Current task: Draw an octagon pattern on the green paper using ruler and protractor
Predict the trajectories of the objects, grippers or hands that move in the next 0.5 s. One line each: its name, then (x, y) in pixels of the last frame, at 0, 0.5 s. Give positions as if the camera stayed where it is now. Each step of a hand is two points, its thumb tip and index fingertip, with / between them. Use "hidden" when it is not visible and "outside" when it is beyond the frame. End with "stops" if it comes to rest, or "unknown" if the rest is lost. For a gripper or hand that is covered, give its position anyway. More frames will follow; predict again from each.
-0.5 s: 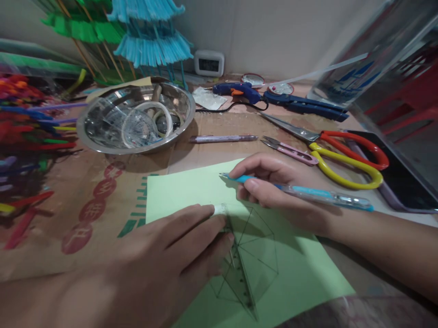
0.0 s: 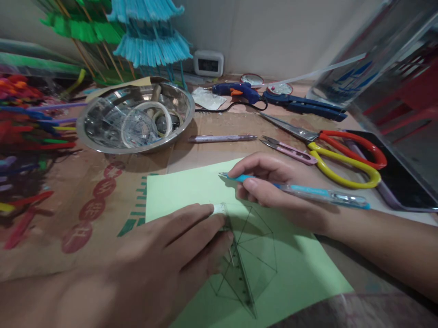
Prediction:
left hand: (203, 269)/(229, 237) (217, 245)/(226, 233)

